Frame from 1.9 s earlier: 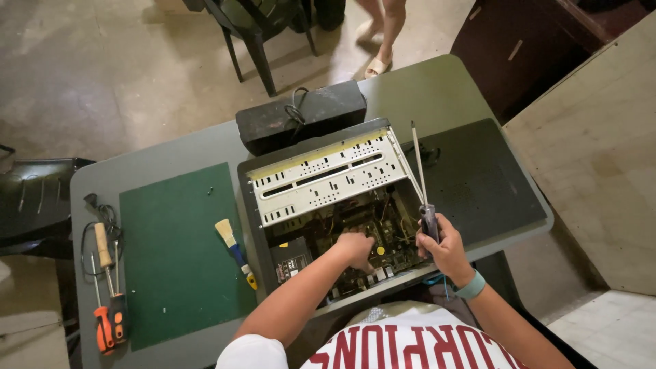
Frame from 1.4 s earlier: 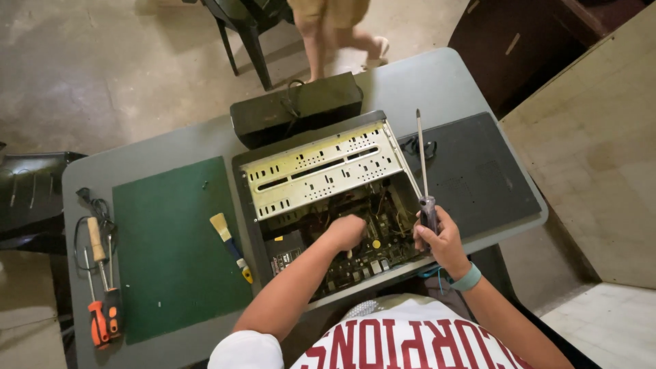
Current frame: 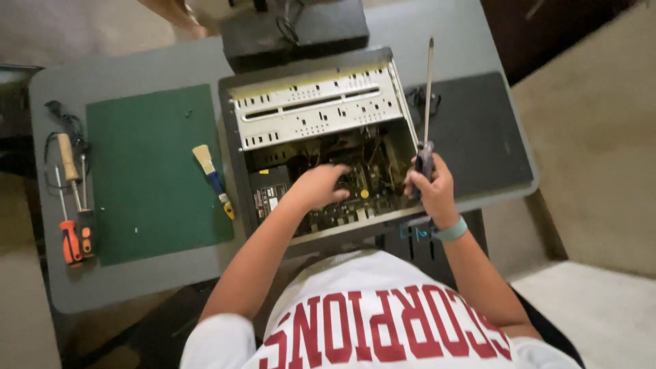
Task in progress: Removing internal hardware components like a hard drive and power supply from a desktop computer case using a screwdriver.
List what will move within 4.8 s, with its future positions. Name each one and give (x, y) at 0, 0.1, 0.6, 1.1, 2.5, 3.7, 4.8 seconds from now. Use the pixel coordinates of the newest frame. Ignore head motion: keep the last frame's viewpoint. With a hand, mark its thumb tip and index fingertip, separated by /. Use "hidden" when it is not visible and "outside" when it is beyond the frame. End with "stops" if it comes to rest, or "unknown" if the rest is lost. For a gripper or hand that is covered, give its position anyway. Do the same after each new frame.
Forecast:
long screwdriver with translucent dark handle: (426, 133) (421, 132) (432, 135) (421, 131) (430, 128) (432, 129) (467, 131)
silver hard drive with white label: hidden hidden hidden hidden (369, 137) (372, 149) (143, 130)
left hand: (348, 195)/(347, 171) (329, 193)/(329, 170) (336, 167)/(338, 161) (376, 132)/(371, 136) (378, 158)/(369, 156) (363, 173)/(358, 151) (162, 110)/(115, 109)
right hand: (411, 170)/(412, 163) (409, 171)/(412, 163) (414, 171)/(417, 165) (410, 171)/(412, 165) (414, 168)/(414, 162) (417, 170)/(418, 162) (445, 157)/(443, 149)

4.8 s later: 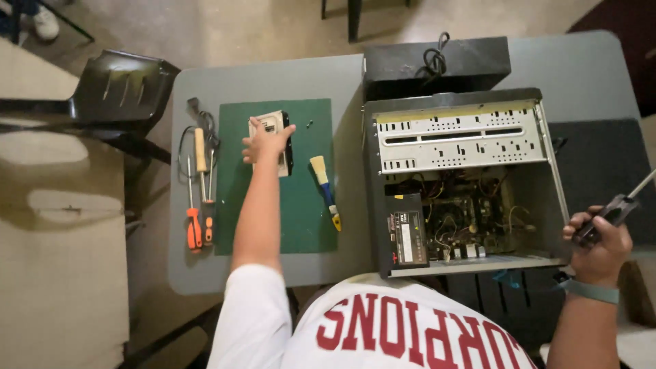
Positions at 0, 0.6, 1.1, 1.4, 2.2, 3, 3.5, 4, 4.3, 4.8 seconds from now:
long screwdriver with translucent dark handle: (631, 196) (620, 193) (624, 192) outside (548, 230) (555, 231) (547, 234) (541, 234) (541, 232) (553, 238)
silver hard drive with white label: (272, 141) (269, 131) (272, 130) (272, 130) (276, 130) (242, 130) stops
left hand: (293, 125)/(250, 118) (293, 114)/(252, 107) (329, 150)/(298, 135) (284, 184)/(248, 173) (299, 146)/(261, 124) (268, 145)/(232, 119) (307, 138)/(319, 122) (322, 139)/(321, 140) (267, 131)/(272, 124) (233, 141)/(234, 127)
right hand: (598, 218)/(591, 208) (577, 217)/(577, 215) (582, 212)/(582, 209) (619, 321)/(615, 313) (519, 259)/(513, 256) (530, 265)/(519, 261) (520, 266)/(511, 261) (518, 263)/(512, 260) (518, 262)/(514, 254) (522, 263)/(526, 250)

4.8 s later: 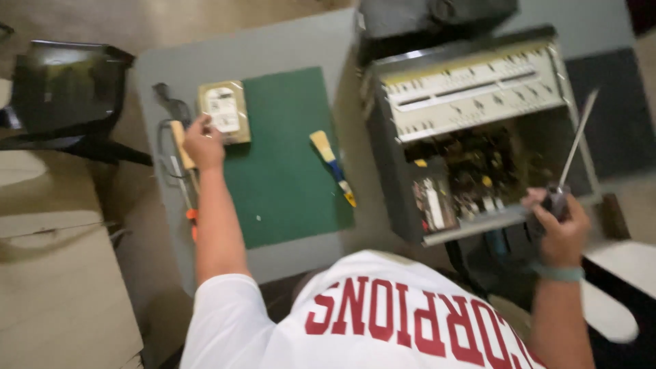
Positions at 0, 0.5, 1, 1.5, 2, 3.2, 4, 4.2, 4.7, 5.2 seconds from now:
long screwdriver with translucent dark handle: (564, 176) (479, 275) (458, 296) (454, 288) (453, 286) (445, 298) (435, 299) (433, 296) (442, 309) (437, 299)
left hand: (209, 128)/(208, 113) (421, 154)/(422, 141) (429, 168)/(414, 137) (432, 162)/(412, 135) (432, 161)/(409, 132) (432, 160)/(409, 135) (432, 161)/(407, 137) stops
right hand: (535, 205)/(537, 192) (477, 302)/(481, 287) (466, 327)/(477, 303) (461, 317)/(470, 299) (462, 315)/(469, 297) (458, 335)/(447, 308) (443, 337)/(437, 311) (442, 335)/(437, 311) (447, 344)/(438, 335) (438, 333)/(445, 312)

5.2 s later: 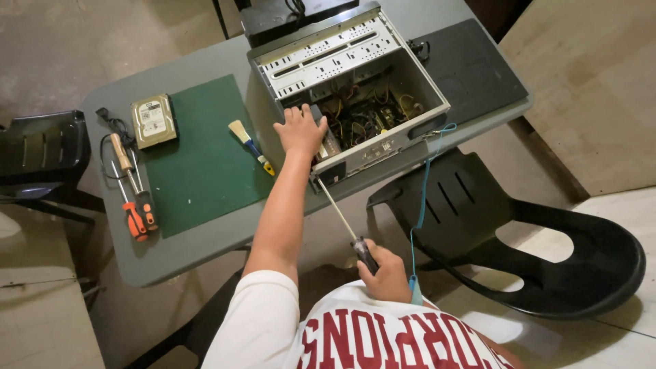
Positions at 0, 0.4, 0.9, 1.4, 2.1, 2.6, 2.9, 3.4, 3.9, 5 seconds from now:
long screwdriver with translucent dark handle: (352, 232) (359, 226) (362, 227) (356, 229) (356, 228) (359, 228) (353, 230) (362, 218) (364, 222) (365, 227)
left hand: (324, 117)/(303, 105) (324, 117)/(304, 107) (324, 118)/(304, 107) (323, 118)/(303, 107) (323, 117)/(303, 108) (322, 119)/(303, 106) (311, 154)/(286, 130) (295, 171)/(294, 160) (309, 182)/(308, 180) (318, 119)/(298, 108)
right hand: (359, 263)/(361, 242) (379, 259)/(371, 243) (382, 256)/(374, 233) (375, 264)/(373, 235) (372, 260)/(370, 241) (384, 258)/(369, 239) (373, 270)/(366, 237) (397, 252)/(376, 234) (396, 257)/(376, 232) (384, 255)/(382, 233)

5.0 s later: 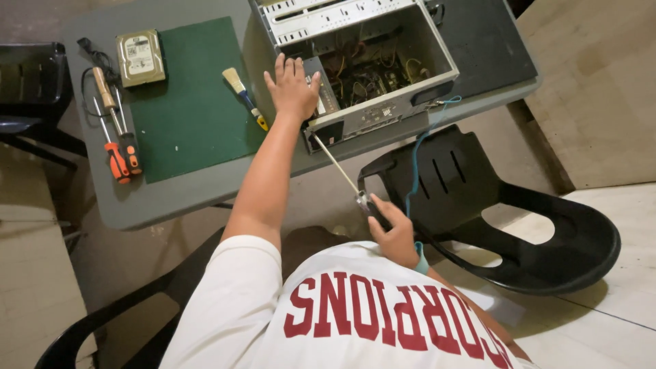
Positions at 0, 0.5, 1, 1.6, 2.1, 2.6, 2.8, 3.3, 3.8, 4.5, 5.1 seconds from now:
right hand: (371, 217)/(371, 195) (378, 213)/(351, 212) (375, 217)/(359, 226) (371, 221)/(370, 198) (375, 213)/(357, 214) (366, 220)/(371, 197) (370, 215)/(373, 193) (372, 216)/(375, 197) (374, 214)/(374, 198) (371, 219)/(373, 204) (356, 224)/(354, 204)

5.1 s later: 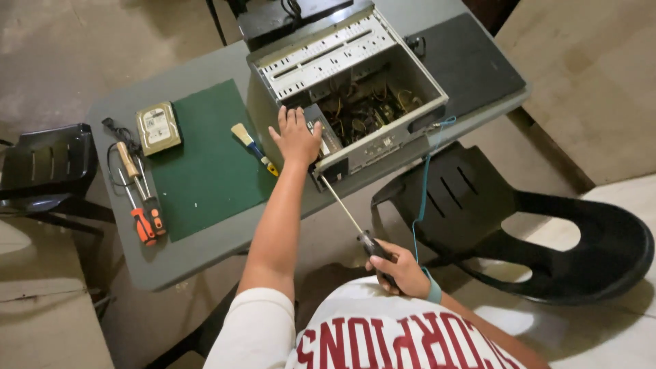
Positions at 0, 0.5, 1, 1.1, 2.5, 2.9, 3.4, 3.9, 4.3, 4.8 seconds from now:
long screwdriver with translucent dark handle: (358, 227) (361, 225) (363, 220) (363, 221) (369, 218) (366, 221) (371, 226) (382, 226) (388, 224) (380, 229)
left hand: (319, 125)/(300, 111) (316, 127)/(300, 111) (310, 124)/(296, 110) (311, 124)/(297, 109) (310, 127)/(300, 110) (303, 127)/(303, 116) (315, 180)/(314, 181) stops
right hand: (372, 258)/(367, 237) (369, 261)/(373, 233) (393, 244)/(381, 232) (391, 246)/(377, 235) (387, 249)/(385, 224) (382, 243)/(379, 232) (389, 248)/(381, 238) (399, 250)/(392, 237) (404, 247)/(397, 235) (397, 251)/(392, 237)

